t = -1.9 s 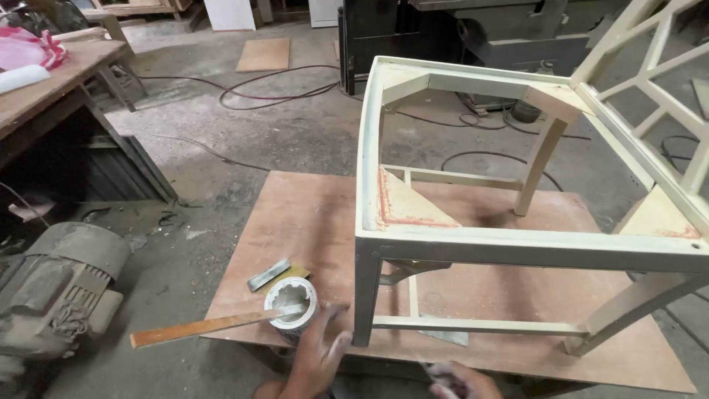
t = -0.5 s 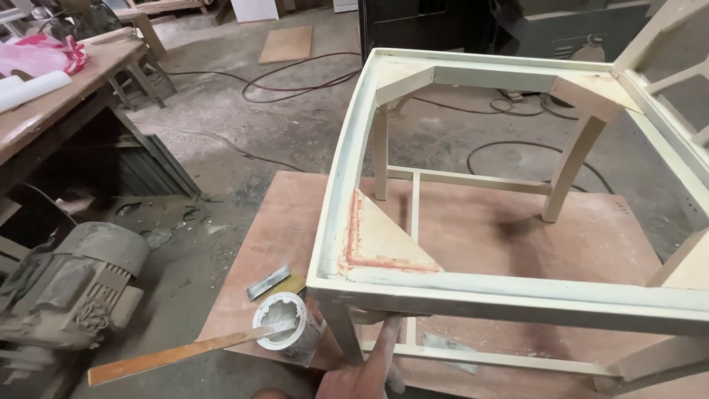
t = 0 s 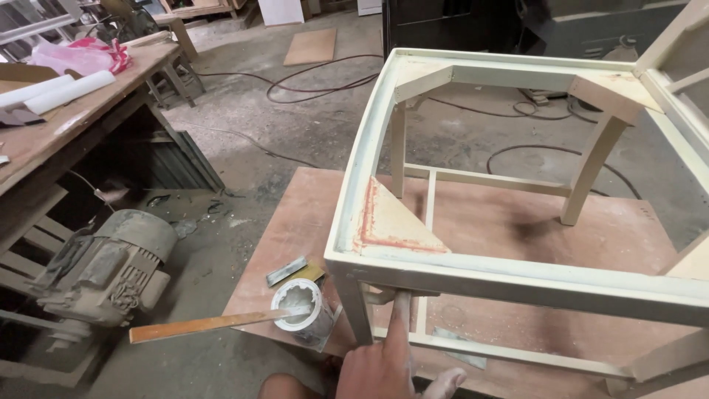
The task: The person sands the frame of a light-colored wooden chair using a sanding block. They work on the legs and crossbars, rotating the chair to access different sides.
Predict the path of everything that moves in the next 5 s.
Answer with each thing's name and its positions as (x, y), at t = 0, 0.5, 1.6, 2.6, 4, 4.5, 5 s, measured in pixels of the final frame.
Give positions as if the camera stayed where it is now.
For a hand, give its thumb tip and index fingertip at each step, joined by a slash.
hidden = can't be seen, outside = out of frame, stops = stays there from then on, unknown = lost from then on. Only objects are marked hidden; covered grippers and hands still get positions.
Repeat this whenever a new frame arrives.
white putty can with wooden stir stick: (300, 310) (300, 310) (280, 308) outside outside outside outside
dark sanding block: (286, 270) (286, 270) (286, 270) (286, 270) (286, 270) (286, 270) (286, 293)
small metal putty knife: hidden hidden (337, 330) (247, 377) outside stops
left hand: (461, 376)/(404, 287) (286, 370)/(261, 328) (290, 329)/(274, 305) outside outside unknown

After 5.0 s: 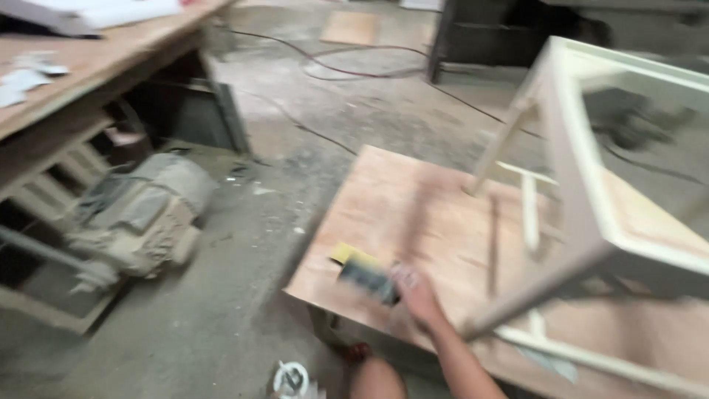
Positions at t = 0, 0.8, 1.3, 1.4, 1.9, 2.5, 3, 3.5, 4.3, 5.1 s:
cream wooden chair frame: (609, 199) (609, 199) outside outside outside outside outside outside outside outside
dark sanding block: (369, 280) outside outside outside (453, 345) (533, 244) (519, 266) (526, 255) (537, 247) (534, 254)
left hand: (317, 370)/(318, 364) outside unknown
right hand: (394, 276)/(387, 281) outside (617, 394)/(618, 392) outside outside outside outside outside outside outside

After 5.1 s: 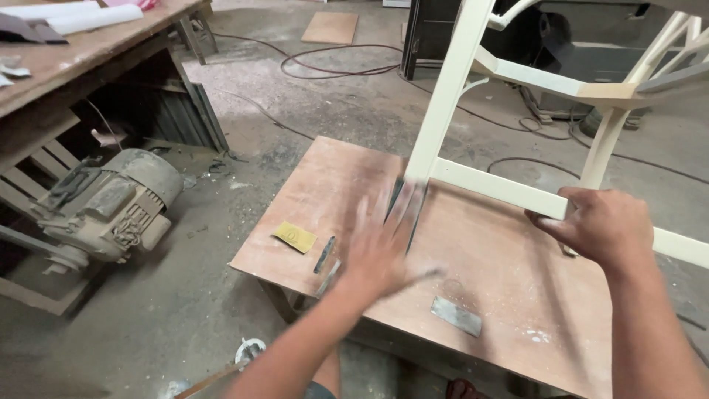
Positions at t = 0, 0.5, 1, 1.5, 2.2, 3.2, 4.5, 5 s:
cream wooden chair frame: (582, 94) (583, 95) (637, 101) (629, 92) (635, 94) (630, 89) (630, 92) (624, 104)
dark sanding block: (405, 211) (396, 233) (445, 106) (476, 23) (480, 0) outside outside (453, 76)
left hand: (450, 272)/(419, 192) (439, 296)/(412, 217) (497, 171)/(459, 77) (537, 93)/outside (540, 81)/outside (559, 30)/outside (563, 26)/outside (471, 116)/(471, 46)
right hand: (528, 219)/(562, 221) (528, 225)/(553, 214) (518, 250)/(553, 226) (516, 259)/(545, 253) (513, 263)/(547, 264) (515, 261)/(546, 252) (512, 264)/(546, 260) (515, 278)/(544, 277)

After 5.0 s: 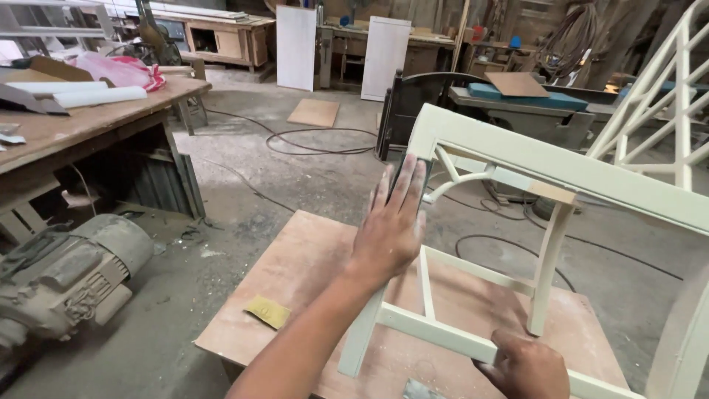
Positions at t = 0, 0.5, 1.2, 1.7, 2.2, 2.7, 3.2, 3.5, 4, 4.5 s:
dark sanding block: (411, 184) (403, 184) (398, 161) (392, 190) (409, 148) (429, 121) (421, 143) (428, 128) (426, 137) (410, 157)
left hand: (426, 215)/(423, 164) (420, 200)/(416, 157) (452, 220)/(411, 142) (447, 248)/(409, 167) (462, 218)/(427, 134) (481, 194)/(444, 106) (470, 210)/(437, 124) (478, 198)/(443, 110) (478, 200)/(441, 115) (417, 193)/(425, 143)
right hand: (477, 359)/(503, 358) (480, 355)/(502, 345) (478, 357)/(501, 351) (479, 364)/(499, 360) (479, 364)/(498, 364) (478, 353)/(500, 355) (476, 345)/(501, 345) stops

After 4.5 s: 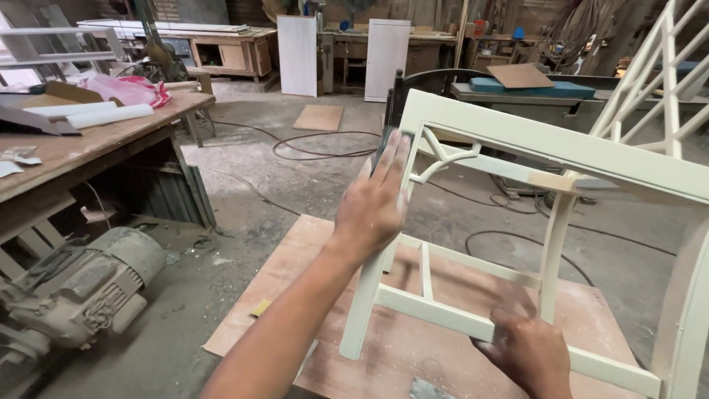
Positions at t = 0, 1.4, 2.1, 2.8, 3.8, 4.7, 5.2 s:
dark sanding block: (394, 155) (412, 130) (419, 109) (420, 99) (413, 133) (426, 100) (420, 109)
left hand: (404, 190)/(408, 140) (460, 193)/(424, 109) (470, 168)/(433, 88) (467, 161)/(431, 82) (461, 184)/(428, 105) (476, 161)/(438, 78) (473, 165)/(432, 86)
right hand: (477, 341)/(503, 337) (474, 332)/(501, 328) (477, 329)/(505, 326) (479, 333)/(506, 324) (479, 328)/(510, 323) (477, 334)/(509, 330) (477, 331)/(509, 322)

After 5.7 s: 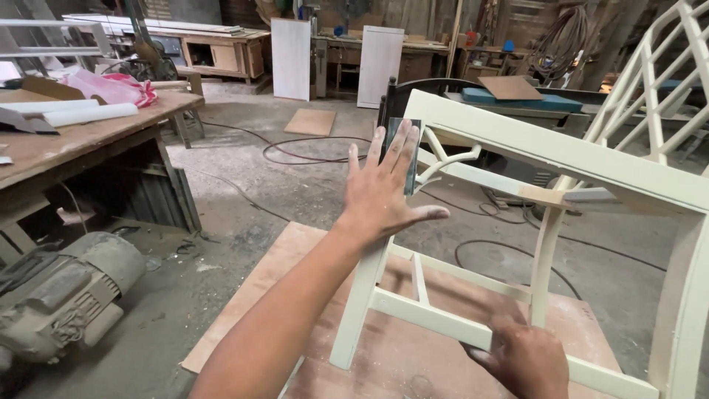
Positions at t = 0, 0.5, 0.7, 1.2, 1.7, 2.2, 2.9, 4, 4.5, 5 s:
cream wooden chair frame: (543, 199) (529, 204) (527, 206) (520, 205) (519, 205) (530, 203) (530, 249) (550, 260) (546, 258) (539, 259)
dark sanding block: (402, 153) (366, 257) (334, 357) (360, 291) (374, 234) (350, 303) (318, 324) (372, 234) (370, 211) (394, 208)
left hand: (456, 213)/(416, 123) (406, 328)/(380, 240) outside/(348, 331) (402, 362)/(374, 274) (415, 303)/(386, 219) (371, 345)/(364, 292) (314, 349)/(308, 316) (342, 255)/(394, 241) (345, 284)/(399, 223) (363, 286)/(416, 220)
right hand: (466, 348)/(497, 340) (468, 352)/(495, 336) (464, 354)/(488, 332) (466, 350)/(490, 330) (467, 334)/(491, 323) (462, 323)/(491, 318) (448, 396)/(467, 355) (558, 215)/(586, 255) (559, 212)/(581, 250) (562, 208)/(589, 250)

